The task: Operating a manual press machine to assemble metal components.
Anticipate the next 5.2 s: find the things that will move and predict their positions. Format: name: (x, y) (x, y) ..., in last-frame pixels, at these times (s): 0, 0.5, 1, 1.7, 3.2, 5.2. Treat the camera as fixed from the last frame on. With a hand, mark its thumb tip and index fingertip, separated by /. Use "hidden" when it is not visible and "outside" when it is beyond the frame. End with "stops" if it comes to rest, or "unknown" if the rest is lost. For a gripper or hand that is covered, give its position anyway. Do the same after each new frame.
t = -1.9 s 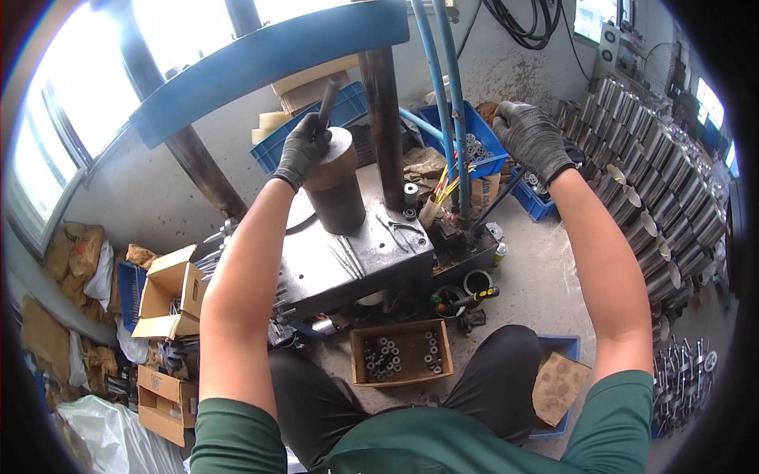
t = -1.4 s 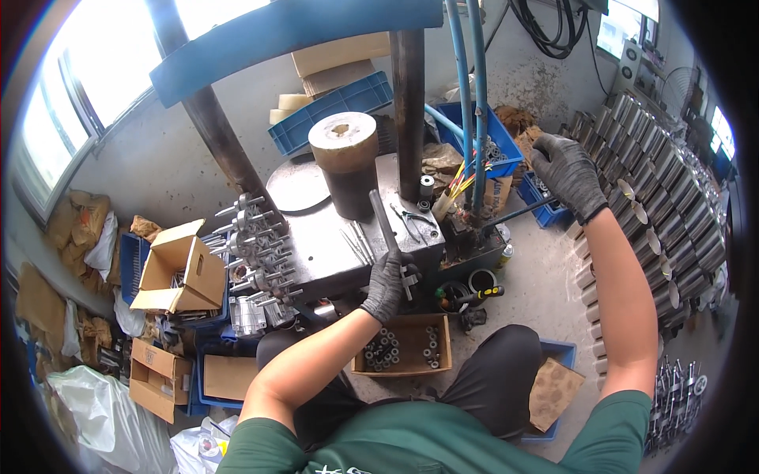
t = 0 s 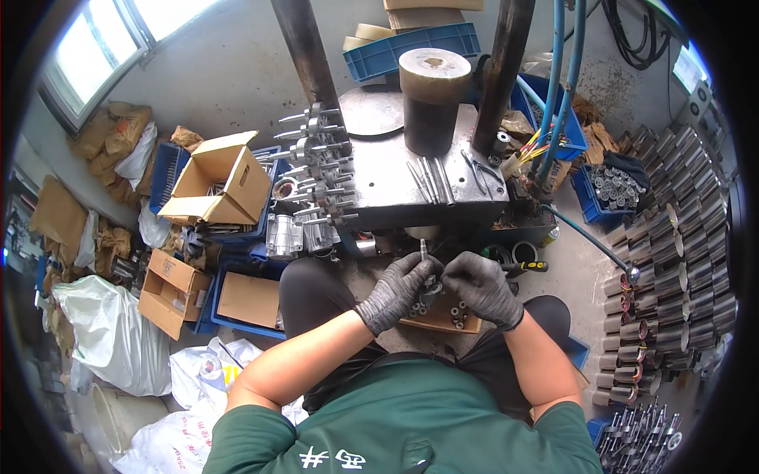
steel shaft with fitted gear: (428, 277) (293, 181) (300, 179) (300, 179) (300, 179) hidden
slim steel shaft: (419, 182) (419, 182) (419, 182) (415, 178) (433, 196) (567, 353)
left hand: (430, 261)/(439, 268) (278, 179)/(289, 179) (285, 197)/(289, 195) (422, 210)/(422, 188) (443, 211)/(446, 200) (436, 279)/(446, 270)
right hand: (449, 282)/(451, 272) (509, 261)/(514, 253) (496, 265)/(499, 251) (469, 297)/(469, 288) (451, 296)/(449, 288) (561, 356)/(563, 348)

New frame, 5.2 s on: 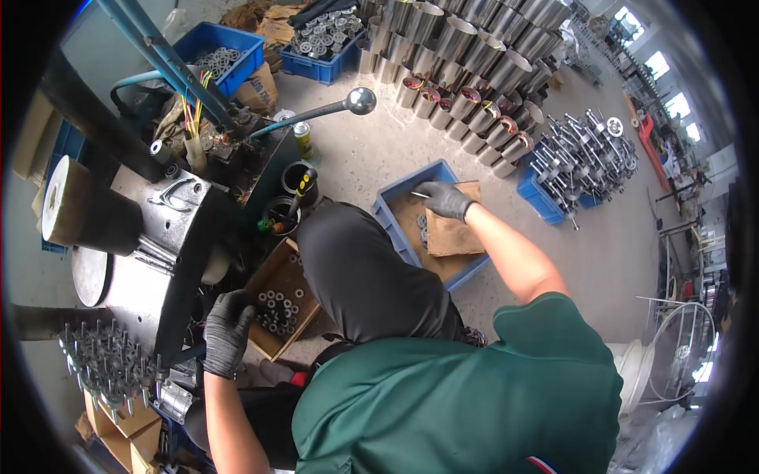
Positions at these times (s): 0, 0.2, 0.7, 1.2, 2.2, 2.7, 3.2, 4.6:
slim steel shaft: (422, 196) (446, 192) (483, 187) hidden hidden (431, 235) hidden (275, 309)
stained cardboard sheet: (454, 224) (451, 220) (453, 192) (461, 175) stops
gray perforated metal gear: hidden hidden hidden hidden hidden hidden (438, 216) (229, 284)
left hand: (250, 310)/(246, 294) (255, 325)/(251, 314) (252, 336)/(247, 324) (250, 340)/(245, 329) (266, 339)/(257, 333) (269, 338)/(259, 335) (278, 311)/(270, 302) (186, 316)/(186, 310)
right hand: (422, 201)/(416, 193) (472, 222)/(477, 219) (475, 187)/(478, 183) (443, 210)/(445, 214) (411, 224)/(421, 218) (425, 214)/(421, 223) (454, 214)/(436, 210) (240, 269)/(223, 281)

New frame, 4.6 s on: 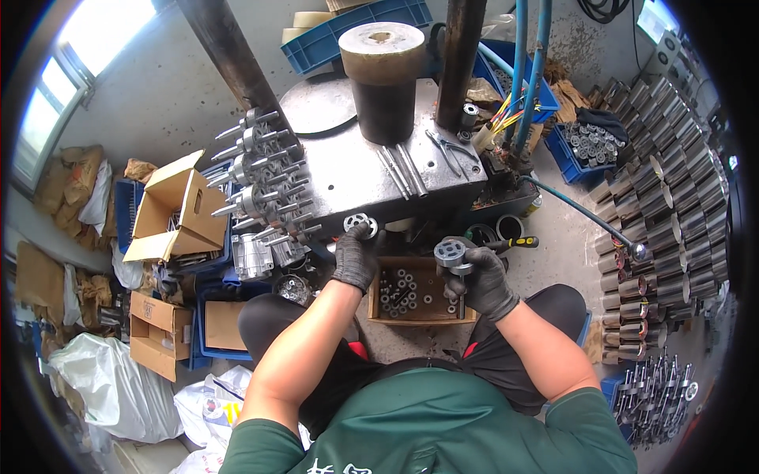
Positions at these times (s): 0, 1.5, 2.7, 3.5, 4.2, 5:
slim steel shaft: (461, 300) hidden (579, 347) (440, 232) (431, 198) (398, 103)
gray perforated metal gear: (451, 251) (533, 295) (595, 308) (482, 85) (387, 19) (380, 33)
small steel washer: hidden hidden hidden (441, 232) (435, 201) hidden
left hand: (363, 224)/(366, 221) (541, 304)/(535, 275) (476, 292)/(478, 279) (455, 251)/(456, 250) (449, 215)/(446, 209) (439, 222)/(432, 185)
right hand: (475, 253)/(445, 243) (548, 306)/(535, 292) (603, 307)/(592, 291) (485, 73)/(479, 72) (396, 23)/(390, 15) (513, 92)/(506, 93)

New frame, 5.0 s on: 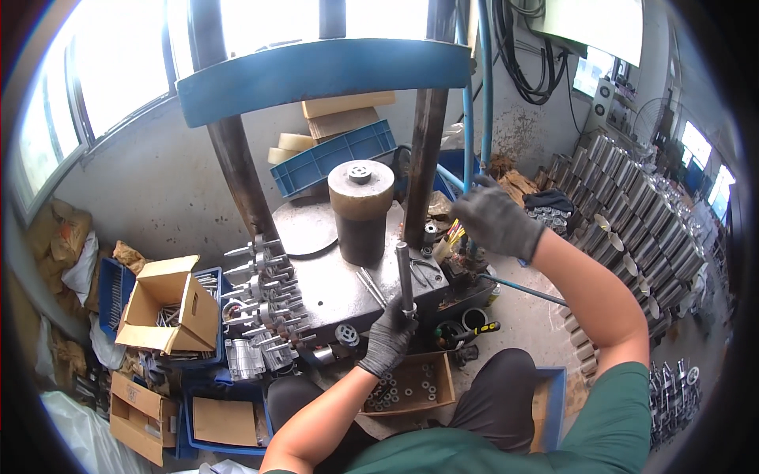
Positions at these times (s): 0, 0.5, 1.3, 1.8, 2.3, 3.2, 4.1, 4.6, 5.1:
blue press lever with ball knob: (528, 290) (537, 278) (523, 249) (521, 286) (521, 312) (524, 250) (519, 302) stops
dark steel pressing tube: (404, 275) (293, 149) (334, 112) (334, 107) (341, 112) (346, 118) (344, 121) (344, 130) (342, 131)
slim steel shaft: (373, 232) (349, 170) hidden hidden hidden hidden hidden hidden hidden
left hand: (412, 325)/(403, 296) (346, 168)/(332, 155) (345, 154)/(342, 140) (350, 153)/(347, 145) (355, 155)/(351, 147) (356, 158)/(356, 148) (360, 159)/(356, 151) (343, 158)/(347, 147) (345, 158)/(352, 149)
right hand: (461, 218)/(457, 219) (551, 269)/(550, 263) (526, 199)/(530, 190) (545, 316)/(539, 305) (535, 358)/(538, 357) (546, 200)/(545, 186) (542, 346)/(537, 337) (538, 359)/(540, 353) (545, 346)/(538, 337)

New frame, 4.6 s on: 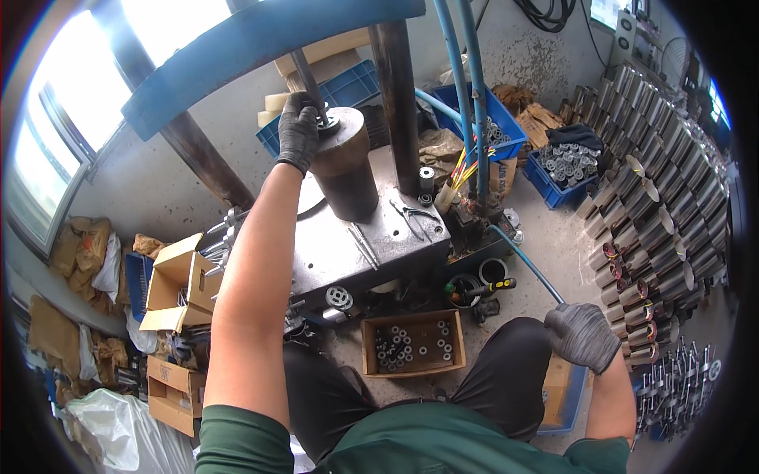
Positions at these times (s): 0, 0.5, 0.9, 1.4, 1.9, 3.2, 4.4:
blue press lever with ball knob: (530, 267) (532, 261) (531, 259) (536, 236) (517, 185) (527, 239) (543, 245)
dark steel pressing tube: (307, 81) (305, 82) (306, 83) (308, 83) (341, 103) hidden hidden
slim steel shaft: hidden hidden hidden hidden hidden (245, 216) (218, 217)
gray perforated metal gear: (327, 123) (326, 124) (328, 124) (329, 123) hidden (259, 220) (222, 216)
left hand: (312, 110)/(315, 98) (314, 110)/(320, 99) (315, 111)/(322, 99) (317, 111)/(323, 99) (332, 128)/(327, 112) (238, 208)/(242, 210) (373, 269)/(374, 250)
right hand: (549, 335)/(554, 327) (558, 320)/(551, 307) (557, 320)/(551, 307) (570, 227)/(566, 215) (521, 102)/(522, 99) (554, 241)/(552, 227) (431, 350)/(429, 343)

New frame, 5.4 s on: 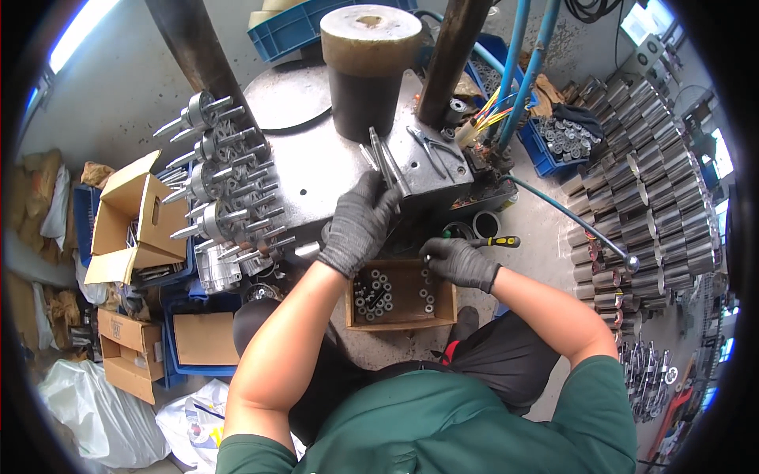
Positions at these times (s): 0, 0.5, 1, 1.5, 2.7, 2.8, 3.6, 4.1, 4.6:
slim steel shaft: (381, 160) (437, 232) (425, 229) (403, 217) (388, 238) (388, 238) hidden hidden (419, 217)
gray perforated metal gear: (338, 237) (338, 237) (338, 237) (338, 237) hidden hidden (360, 238) (429, 243) (475, 113)
small steel washer: (428, 257) (452, 204) (438, 214) (400, 229) hidden hidden hidden hidden (423, 227)
left hand: (396, 192)/(385, 184) (438, 268)/(427, 253) (426, 261)/(421, 252) (398, 248)/(396, 242) (387, 260)/(374, 244) (397, 269)/(385, 250) (364, 233)/(359, 234) (401, 266)/(402, 251) (440, 242)/(442, 242)
right hand: (429, 264)/(421, 256) (462, 214)/(454, 194) (448, 211)/(432, 200) (406, 246)/(389, 228) (373, 250)/(395, 231) (385, 258)/(406, 238) (426, 290)/(433, 262) (430, 260)/(433, 225) (464, 126)/(470, 100)

